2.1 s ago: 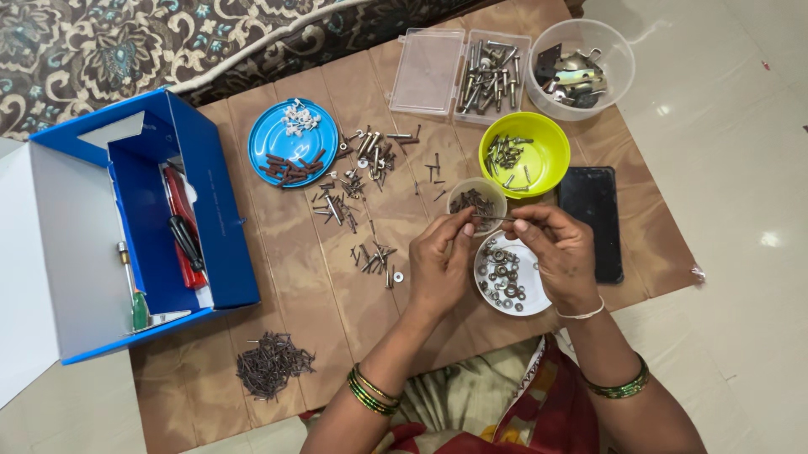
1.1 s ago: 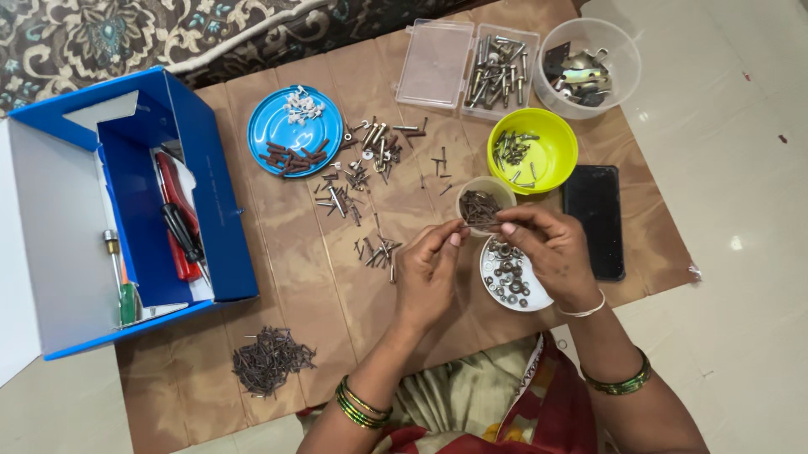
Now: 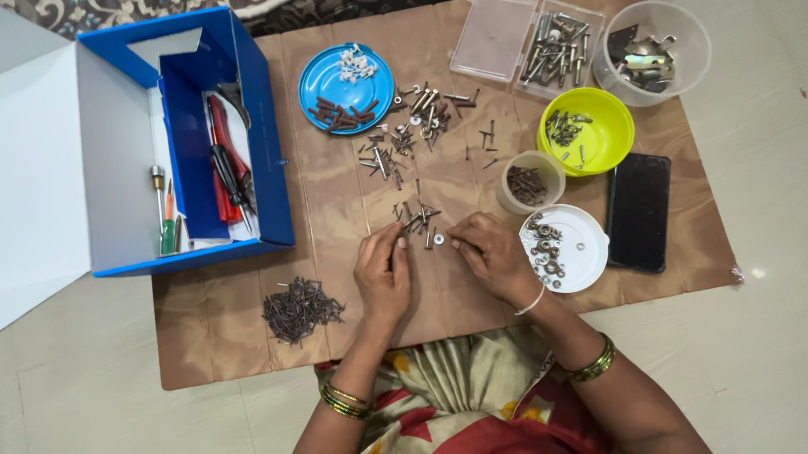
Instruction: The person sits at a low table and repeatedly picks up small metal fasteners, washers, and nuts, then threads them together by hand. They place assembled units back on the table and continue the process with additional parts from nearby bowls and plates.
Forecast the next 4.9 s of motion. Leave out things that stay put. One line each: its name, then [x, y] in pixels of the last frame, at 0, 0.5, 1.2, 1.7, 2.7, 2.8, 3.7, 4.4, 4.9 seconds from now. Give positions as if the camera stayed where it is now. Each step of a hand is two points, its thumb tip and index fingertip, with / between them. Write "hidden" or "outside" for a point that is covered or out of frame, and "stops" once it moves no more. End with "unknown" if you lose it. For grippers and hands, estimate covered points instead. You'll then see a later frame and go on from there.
thick silver bolt: [428, 237] [428, 237] [428, 237] [422, 250] [480, 237] [504, 224] hidden hidden hidden
left hand: [400, 239]/[399, 224] [413, 247]/[411, 230] [486, 281]/[486, 264] [398, 258]/[398, 246] [464, 258]/[468, 236] [500, 257]/[503, 235] [526, 250]/[531, 228] [410, 253]/[412, 240] [415, 255]/[414, 241]
right hand: [456, 244]/[450, 233] [443, 251]/[445, 245] [504, 265]/[504, 257] [420, 254]/[423, 246] [490, 247]/[488, 237] [516, 240]/[513, 229] [577, 216]/[576, 205] [434, 247]/[438, 233] [431, 251]/[435, 241]

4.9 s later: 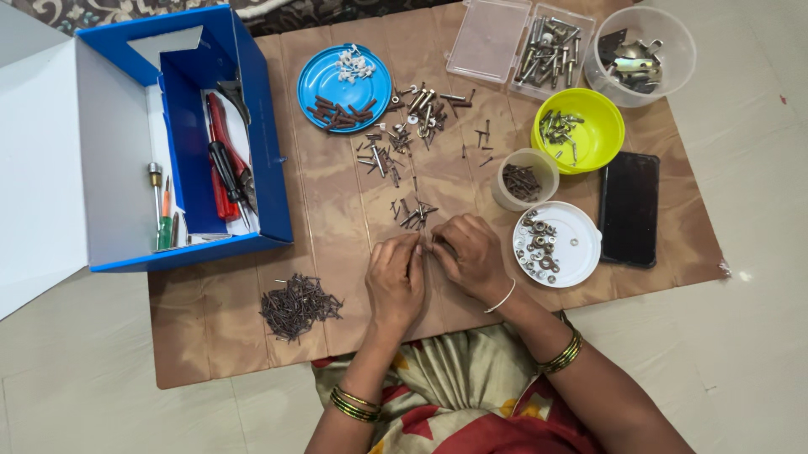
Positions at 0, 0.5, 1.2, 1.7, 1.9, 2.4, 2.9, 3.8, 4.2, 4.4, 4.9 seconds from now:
thin dark nail: [425, 237] [468, 245] hidden hidden hidden hidden hidden hidden hidden hidden hidden
silver screw: hidden [426, 211] [426, 211] [426, 211] [426, 211] [426, 216] [421, 211] [557, 199] hidden hidden hidden
left hand: [417, 248]/[417, 234] [464, 254]/[469, 237] [467, 254]/[468, 239] [408, 243]/[404, 227] [408, 245]/[405, 229] [406, 246]/[405, 230] [419, 249]/[416, 228] [540, 234]/[551, 204] [491, 249]/[493, 236] [427, 252]/[429, 240] [400, 247]/[396, 226]
right hand: [432, 245]/[437, 235] [475, 245]/[479, 239] [489, 238]/[491, 228] [423, 224]/[429, 216] [420, 221]/[428, 218] [433, 221]/[438, 218] [437, 225]/[425, 209] [573, 187]/[581, 173] [501, 235]/[500, 225] [457, 244]/[456, 236] [418, 218]/[417, 201]

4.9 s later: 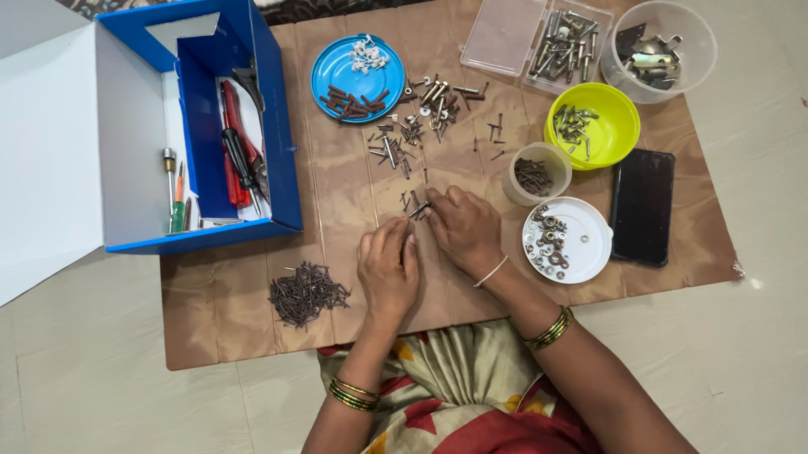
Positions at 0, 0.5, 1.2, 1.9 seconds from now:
left hand: [409, 239]/[406, 218] [407, 237]/[404, 220] [412, 237]/[406, 220] [437, 239]/[436, 230]
right hand: [428, 212]/[428, 195] [429, 220]/[424, 206] [423, 229]/[412, 217] [447, 226]/[442, 213]

